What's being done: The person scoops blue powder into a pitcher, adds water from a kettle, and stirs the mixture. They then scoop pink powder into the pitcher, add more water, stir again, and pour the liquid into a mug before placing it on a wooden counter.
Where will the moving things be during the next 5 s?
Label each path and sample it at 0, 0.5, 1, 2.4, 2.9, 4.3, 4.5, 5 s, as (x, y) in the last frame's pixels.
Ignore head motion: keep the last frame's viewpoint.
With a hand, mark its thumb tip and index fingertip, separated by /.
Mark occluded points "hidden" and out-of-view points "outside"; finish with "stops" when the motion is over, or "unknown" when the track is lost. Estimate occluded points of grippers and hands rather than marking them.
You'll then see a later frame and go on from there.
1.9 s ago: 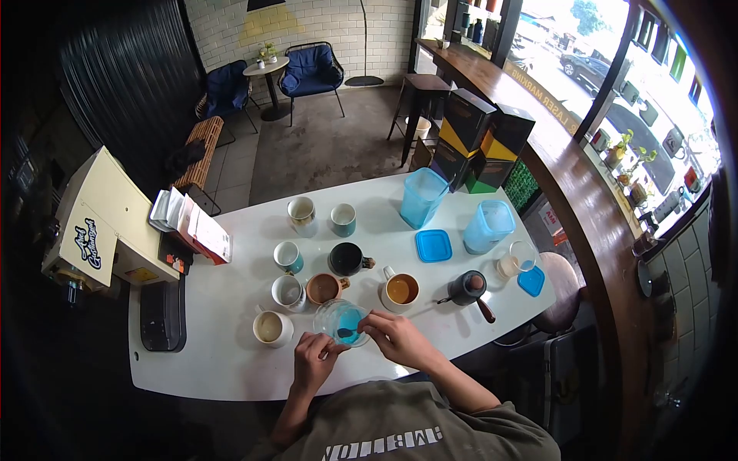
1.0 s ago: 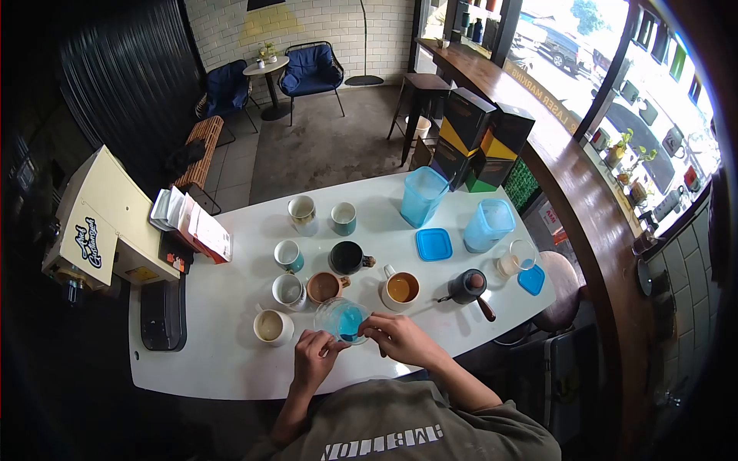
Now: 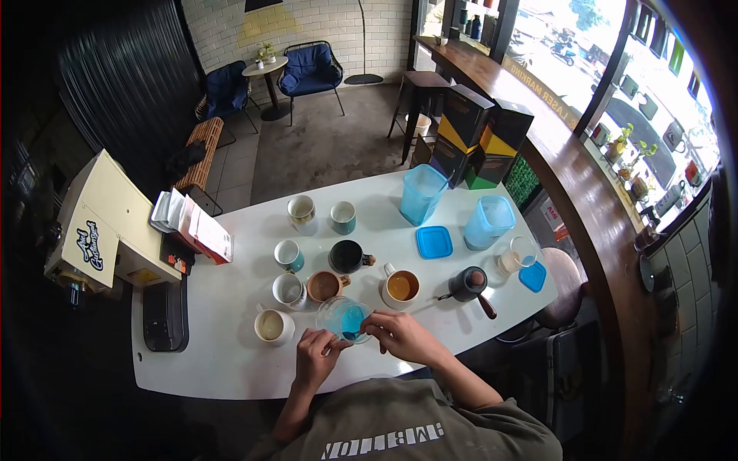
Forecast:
clear glass pitcher: (345, 320) (344, 320) (342, 323) (326, 337) (331, 331) (361, 352) (367, 361) (331, 360)
metal spoon: (356, 333) (354, 331) (357, 320) (357, 261) (363, 258) stops
white mug with orange interior: (400, 289) (400, 289) (400, 289) (400, 289) (400, 289) (398, 308) stops
left hand: (347, 340)/(331, 344) (347, 340)/(330, 344) (341, 339)/(323, 343) (329, 350)/(310, 357) (334, 346)/(315, 352) (365, 365)/(350, 380) (372, 373)/(358, 390) (336, 371)/(321, 389)
right hand: (372, 325)/(367, 324) (371, 324)/(366, 324) (379, 309)/(378, 310) (364, 252)/(363, 250) (385, 255)/(390, 248) (401, 323)/(411, 285) (412, 326)/(421, 283) (396, 336)/(389, 319)

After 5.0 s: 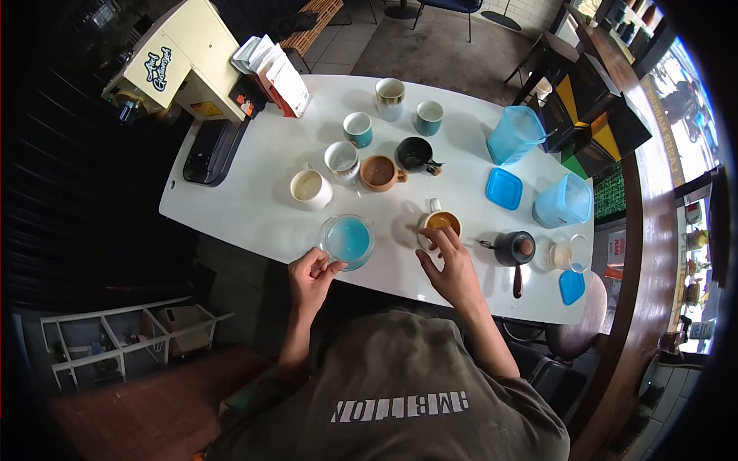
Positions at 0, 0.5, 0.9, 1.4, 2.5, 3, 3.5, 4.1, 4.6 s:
clear glass pitcher: (346, 242) (292, 221) (293, 210) (294, 202) (303, 180) (307, 179) (321, 189) (293, 186) (255, 212)
brown clay mug: (378, 172) (374, 173) (374, 186) (370, 200) (343, 209) (339, 208) (339, 208) (359, 209) (325, 139)
left hand: (344, 256)/(320, 267) (290, 236)/(269, 241) (287, 226)/(267, 226) (281, 207)/(268, 214) (303, 215)/(291, 204) (302, 219)/(293, 210) (296, 217)/(287, 215) (283, 208)/(270, 214) (242, 227)/(239, 236)
right hand: (421, 252)/(424, 231) (372, 190)/(380, 150) (368, 202)/(384, 166) (374, 214)/(381, 214) (351, 224)/(357, 222) (347, 223)/(354, 221) (352, 224)/(358, 223) (375, 224)/(375, 229) (356, 133)/(355, 156)

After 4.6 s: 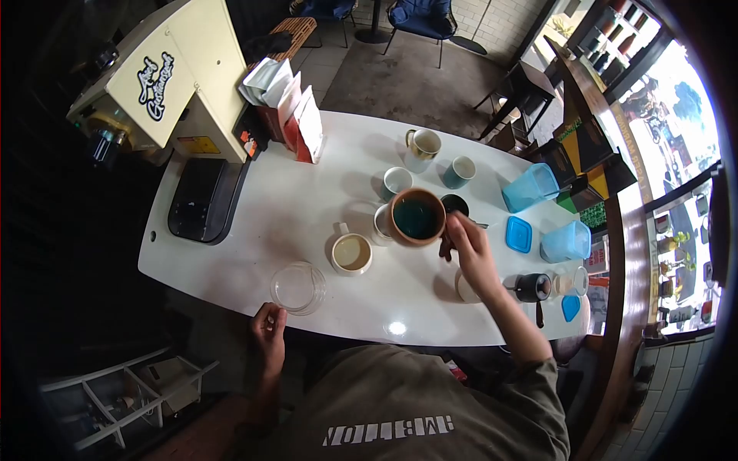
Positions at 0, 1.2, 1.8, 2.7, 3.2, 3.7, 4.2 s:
clear glass pitcher: (297, 288) (286, 293) (305, 298) (414, 306) (433, 301) (436, 291) (436, 291)
brown clay mug: (416, 218) (351, 152) stops
left hand: (282, 307)/(278, 317) (261, 310)/(268, 321) (272, 310)/(277, 325) (392, 308)/(388, 322) (420, 299)/(412, 314) (404, 314)/(388, 305) (321, 407)/(320, 404)
right hand: (453, 214)/(442, 235) (365, 147)/(367, 157) (355, 161)/(363, 164) (475, 365)/(471, 360) (517, 379)/(512, 375) (498, 372)/(493, 370) (396, 398)/(388, 398)

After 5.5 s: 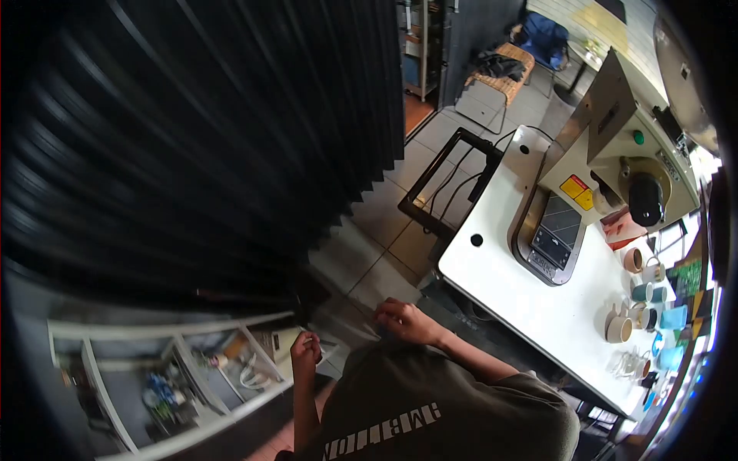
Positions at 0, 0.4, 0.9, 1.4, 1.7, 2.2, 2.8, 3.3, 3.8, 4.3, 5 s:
left hand: (312, 347)/(316, 336) (319, 179)/(332, 171) (411, 98)/(421, 95) (492, 96)/(494, 98) (512, 95)/(513, 96) (521, 79)/(520, 78) (523, 81)/(526, 83) (564, 80)/(568, 82) (604, 111)/(608, 113) (640, 160)/(643, 164) (669, 224)/(671, 228)
right hand: (385, 314)/(378, 312) (410, 200)/(405, 200) (428, 179)/(425, 178) (481, 136)/(479, 136) (504, 123)/(504, 125) (516, 101)/(516, 102) (535, 93)/(533, 95) (566, 93)/(563, 95) (614, 133)/(613, 135) (647, 205)/(647, 221) (641, 267)/(632, 278)

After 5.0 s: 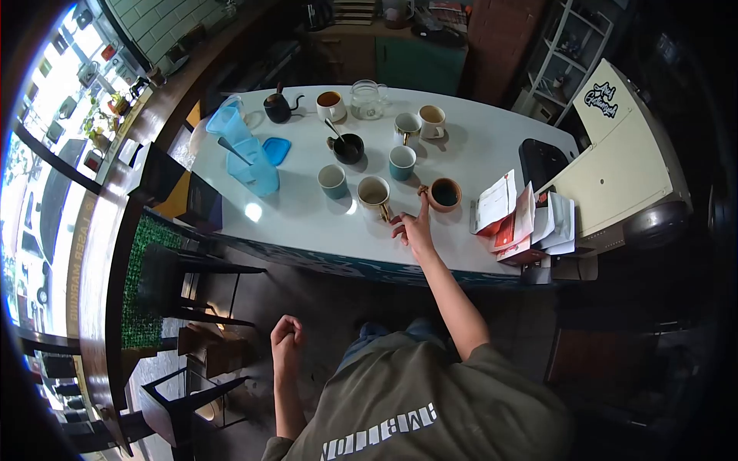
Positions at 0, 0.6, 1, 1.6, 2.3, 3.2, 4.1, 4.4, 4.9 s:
brown clay mug: (444, 194) (441, 194) (441, 207) (444, 218) (388, 419) outside (114, 433) (99, 415) (95, 397)
right hand: (403, 212)/(422, 191) (405, 217)/(417, 200) (442, 220)/(440, 224) (449, 228)/(449, 241) (407, 400)/(417, 401) outside (116, 422)/(124, 424) (100, 406)/(106, 408) (95, 389)/(99, 389)

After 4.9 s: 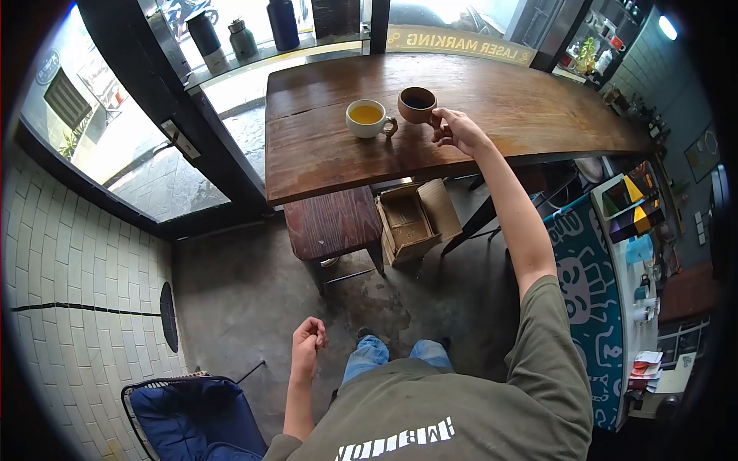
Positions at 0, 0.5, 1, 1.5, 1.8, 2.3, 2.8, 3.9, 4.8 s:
brown clay mug: (417, 105) (417, 107) (436, 111) hidden hidden hidden hidden hidden hidden
left hand: (319, 335)/(321, 328) (318, 335)/(318, 328) (400, 317)/(403, 313) (541, 434)/(541, 433) outside outside outside (633, 424)/(631, 427) (650, 403)/(648, 404)
right hand: (436, 107)/(431, 116) (437, 107)/(443, 115) (487, 352)/(484, 356) outside outside outside outside (649, 420)/(647, 423) (662, 391)/(662, 391)

